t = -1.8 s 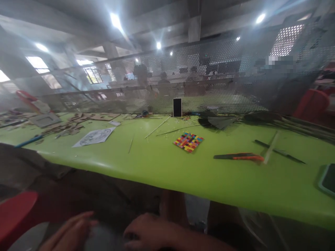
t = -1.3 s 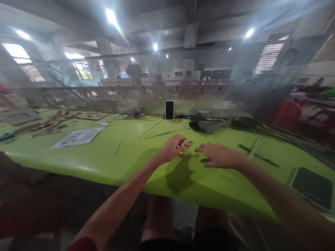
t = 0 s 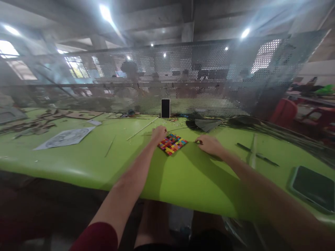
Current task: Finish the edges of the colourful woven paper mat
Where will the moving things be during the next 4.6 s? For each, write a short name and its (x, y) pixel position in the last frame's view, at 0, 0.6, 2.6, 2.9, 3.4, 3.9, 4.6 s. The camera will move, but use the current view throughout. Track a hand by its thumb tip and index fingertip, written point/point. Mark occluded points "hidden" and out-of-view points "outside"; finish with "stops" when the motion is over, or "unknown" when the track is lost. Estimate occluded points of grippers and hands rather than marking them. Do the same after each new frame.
dark green palm leaf fan: (207, 124) (207, 124) hidden hidden (234, 50) (223, 100) (216, 121)
left hand: (166, 132)/(167, 132) (166, 128)/(166, 128) (178, 121)/(178, 114) (173, 112)/(174, 105) (193, 105)/(197, 102) (186, 127)/(185, 128) (184, 128)/(185, 132)

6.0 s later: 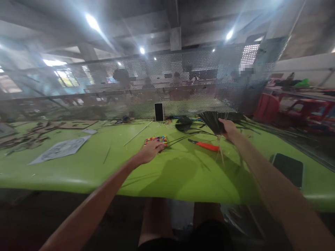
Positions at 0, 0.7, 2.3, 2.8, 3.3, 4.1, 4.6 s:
colourful woven paper mat: (156, 143) (147, 148) stops
dark green palm leaf fan: (216, 122) (208, 125) (198, 128) (185, 133) (187, 139) (204, 156) (209, 151)
left hand: (165, 145)/(161, 152) (153, 154)/(153, 155) (175, 128)/(177, 126) (189, 154)/(187, 155) (188, 162)/(184, 168) (202, 190)/(199, 197) (197, 184)/(198, 183)
right hand: (218, 120)/(217, 120) (209, 123)/(211, 124) (203, 130)/(206, 130) (192, 132)/(195, 134) unknown

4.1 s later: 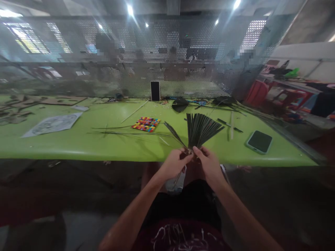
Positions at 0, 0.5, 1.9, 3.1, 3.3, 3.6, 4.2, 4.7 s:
dark green palm leaf fan: (199, 130) (204, 126) (216, 117) (200, 115) (219, 107) (210, 116) (200, 116) (194, 117)
left hand: (196, 154)/(192, 160) (192, 150)/(192, 151) unknown
right hand: (192, 147)/(195, 155) (197, 145)/(199, 149) (207, 134)/(207, 138) (192, 132)/(192, 137) (198, 126)/(198, 130) (193, 128)/(196, 131) (190, 129)/(192, 131) (186, 130)/(189, 132)

